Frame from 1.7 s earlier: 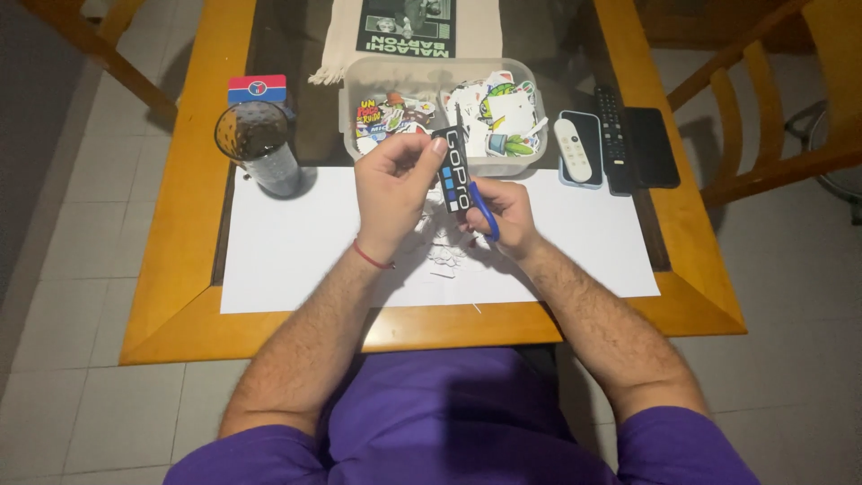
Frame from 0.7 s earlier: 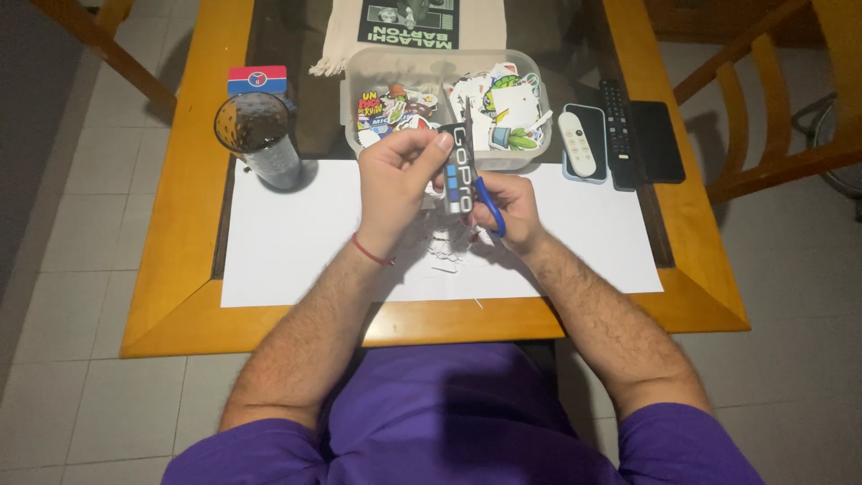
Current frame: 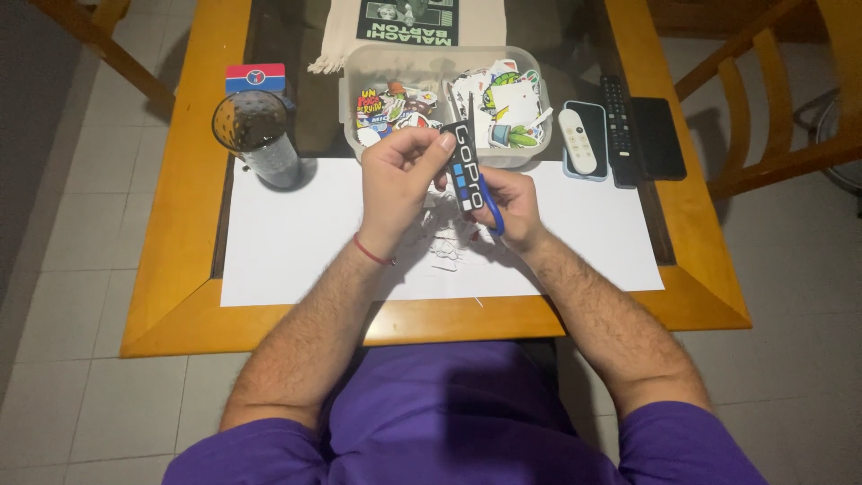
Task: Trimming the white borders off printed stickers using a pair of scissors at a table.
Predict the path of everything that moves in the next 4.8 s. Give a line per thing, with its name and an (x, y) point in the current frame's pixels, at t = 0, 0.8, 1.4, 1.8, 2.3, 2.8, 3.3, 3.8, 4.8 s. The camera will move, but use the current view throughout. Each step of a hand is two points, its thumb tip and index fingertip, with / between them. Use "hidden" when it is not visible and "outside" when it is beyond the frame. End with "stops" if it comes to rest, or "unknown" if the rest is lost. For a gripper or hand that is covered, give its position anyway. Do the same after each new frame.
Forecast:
black GoPro sticker: (463, 167) (480, 163) (470, 164) (462, 165) (454, 165) (458, 153) (457, 153) (444, 135) (414, 127)
left hand: (449, 137)/(451, 141) (453, 142)/(455, 152) (446, 135)/(450, 144) (435, 132)/(444, 145) (433, 131)/(440, 143) (457, 149)/(452, 155) (458, 150)/(453, 157) (437, 136)/(435, 136) (417, 121)/(407, 113)
right hand: (465, 205)/(460, 205) (464, 200)/(461, 208) (461, 204)/(464, 206) (464, 199)/(454, 173) (459, 197)/(451, 165) (464, 195)/(456, 181) (472, 191)/(466, 194) (471, 193)/(463, 169) (458, 198)/(454, 172)

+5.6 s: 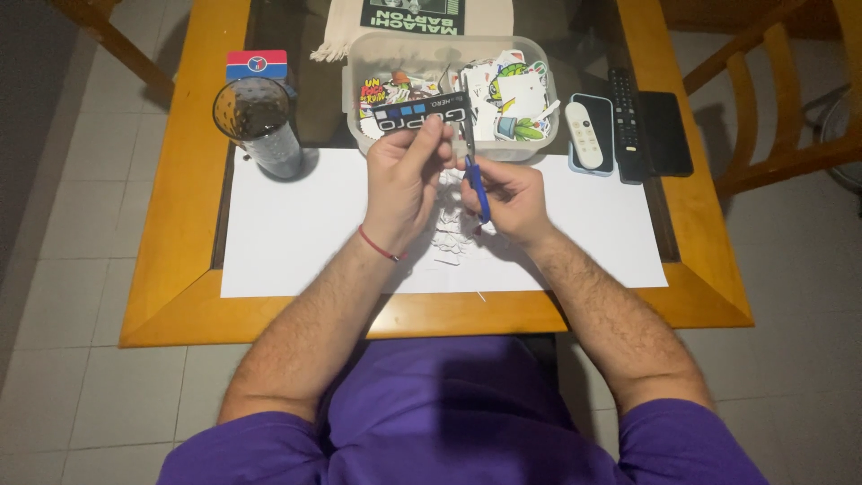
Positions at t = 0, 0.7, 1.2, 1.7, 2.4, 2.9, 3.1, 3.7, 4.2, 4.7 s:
blue-handled scissors: (470, 148) (477, 147) (473, 147) (459, 154) (452, 159) (454, 159) (455, 159) (457, 158) (464, 156) (471, 153)
black GoPro sticker: (420, 116) (428, 120) (424, 111) (410, 96) (408, 96) (420, 101) (420, 103) (433, 112) (444, 117) (454, 126)
left hand: (439, 120)/(448, 132) (443, 124)/(447, 139) (436, 119)/(439, 133) (411, 106)/(418, 120) (406, 107)/(408, 120) (418, 112)/(417, 132) (422, 114)/(421, 131) (428, 116)/(431, 126) (438, 124)/(441, 133) (449, 132)/(452, 139)
right hand: (456, 191)/(456, 162) (464, 186)/(456, 163) (460, 193)/(455, 167) (450, 201)/(445, 177) (457, 207)/(448, 177) (455, 207)/(446, 179) (453, 205)/(445, 178) (450, 205)/(447, 177) (451, 200)/(450, 170) (447, 197)/(448, 166)

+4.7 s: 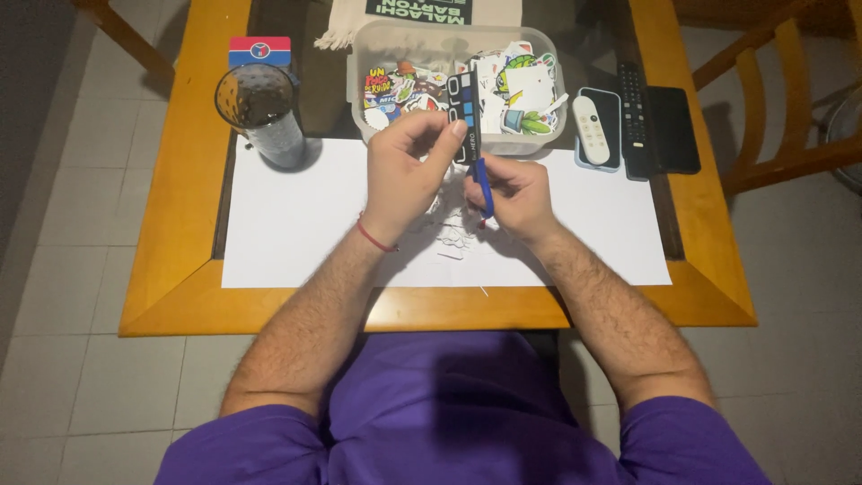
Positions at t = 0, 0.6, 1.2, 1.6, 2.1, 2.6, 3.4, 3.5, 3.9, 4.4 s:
blue-handled scissors: (478, 145) (494, 140) (499, 138) (501, 137) (502, 134) (501, 135) (489, 147) (488, 147) (520, 144) (646, 84)
black GoPro sticker: (462, 117) (481, 138) (484, 142) (485, 141) (479, 133) (469, 122) (437, 108) (433, 106) (408, 73) hidden
thin black sticker border offcut: hidden hidden hidden hidden hidden (468, 162) (463, 165) (463, 183) (444, 233) (444, 233)
left hand: (457, 123)/(459, 131) (475, 143)/(476, 146) (478, 148)/(479, 153) (479, 148)/(480, 152) (470, 137)/(467, 145) (458, 126)/(455, 134) (427, 101)/(422, 102) (422, 103)/(419, 106) (397, 86)/(399, 72) (427, 109)/(411, 68)
right hand: (453, 189)/(454, 158) (479, 182)/(468, 179) (479, 175)/(470, 173) (486, 179)/(478, 185) (482, 178)/(476, 188) (483, 178)/(477, 185) (469, 191)/(465, 167) (476, 189)/(471, 162) (529, 196)/(515, 155) (604, 145)/(594, 101)

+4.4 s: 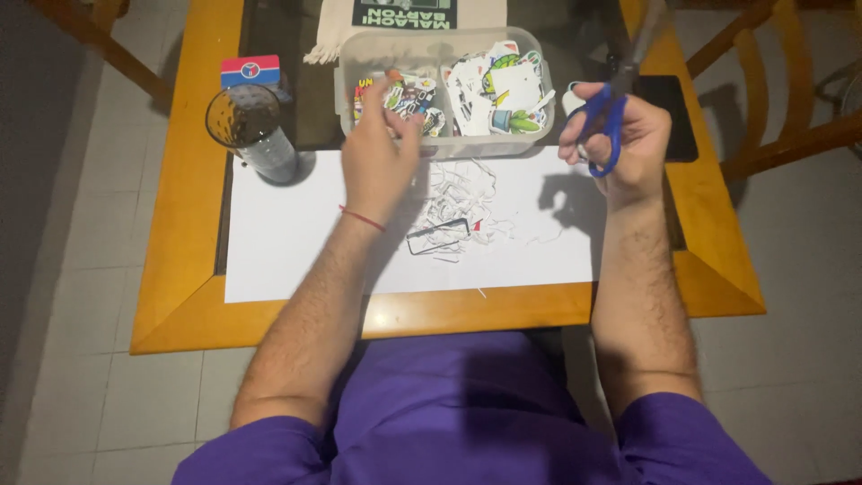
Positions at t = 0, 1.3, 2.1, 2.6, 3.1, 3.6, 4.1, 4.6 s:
blue-handled scissors: (625, 78) (624, 56) (562, 87) (562, 85) (560, 97) (629, 62) (631, 58) (606, 64)
green turtle sticker: (505, 73) (498, 22) (498, 130) (486, 136) (492, 149) (408, 106) stops
left hand: (414, 117)/(396, 78) (467, 35)/(472, 27) (476, 145)/(471, 125) (460, 144)/(455, 129) (468, 154)/(461, 143) (411, 109)/(373, 87) (497, 81)/(483, 79) (490, 85)/(493, 65)
right hand: (587, 142)/(576, 98) (572, 98)/(589, 67) (517, 129)/(536, 97) (519, 134)/(533, 102) (516, 151)/(528, 117) (576, 105)/(586, 81) (578, 108)/(585, 82) (557, 109)/(576, 76)

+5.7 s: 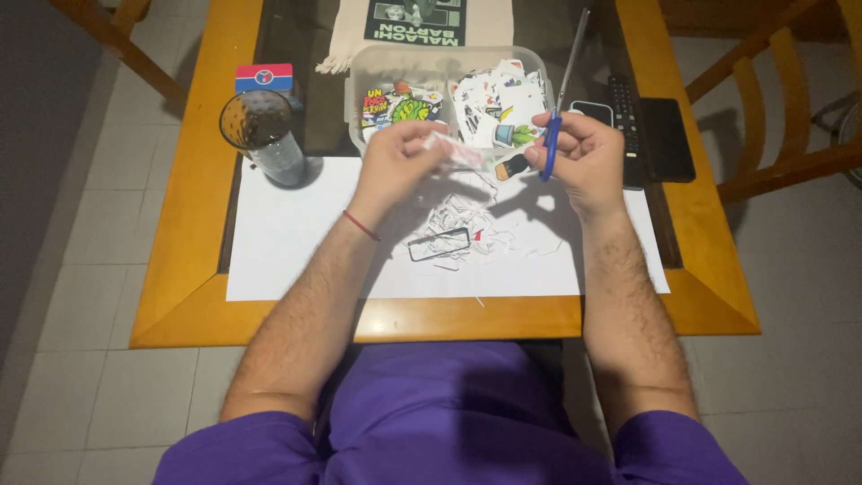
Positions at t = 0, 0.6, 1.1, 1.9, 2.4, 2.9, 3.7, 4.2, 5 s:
blue-handled scissors: (558, 108) (547, 104) (475, 150) (476, 151) (475, 148) (473, 153) stops
red and white Castrol sticker: (455, 151) (387, 134) stops
black and tan sticker with white border: (510, 167) (491, 159) (450, 122) (458, 130) (454, 130) (447, 131) stops
left hand: (446, 146)/(445, 126) (487, 170)/(487, 158) (442, 130)/(443, 142) (463, 143)/(463, 157) (457, 142)/(455, 149) (443, 144)/(439, 148) (444, 142)/(441, 148) stops
right hand: (520, 150)/(536, 115) (505, 147)/(519, 122) (467, 200)/(453, 163) (465, 193)/(454, 184) (462, 195)/(454, 189) (468, 200)/(458, 182) (479, 203)/(469, 188) (473, 204)/(452, 180) (465, 202)/(453, 181)

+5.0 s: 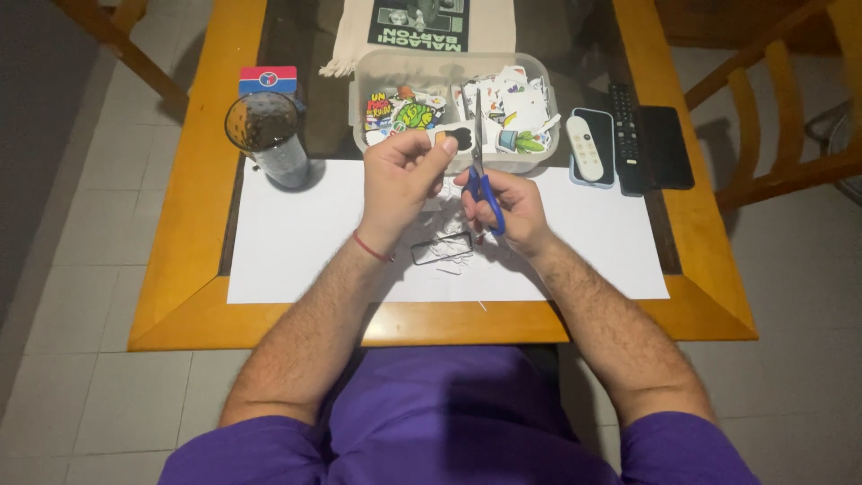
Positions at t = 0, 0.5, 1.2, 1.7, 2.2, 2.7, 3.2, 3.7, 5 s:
left hand: (447, 141)/(446, 152) (467, 156)/(456, 162) (466, 140)/(465, 154) (454, 140)/(451, 149) (449, 147)/(443, 157) (452, 148)/(447, 152) (442, 132)/(442, 153) (446, 138)/(444, 159) (445, 140)/(439, 162)
right hand: (470, 206)/(457, 185) (467, 203)/(462, 200) (472, 202)/(461, 195) (473, 204)/(460, 184) (487, 207)/(476, 189) (487, 208)/(479, 192) (466, 206)/(458, 187) (460, 211)/(450, 185) (473, 214)/(458, 192)

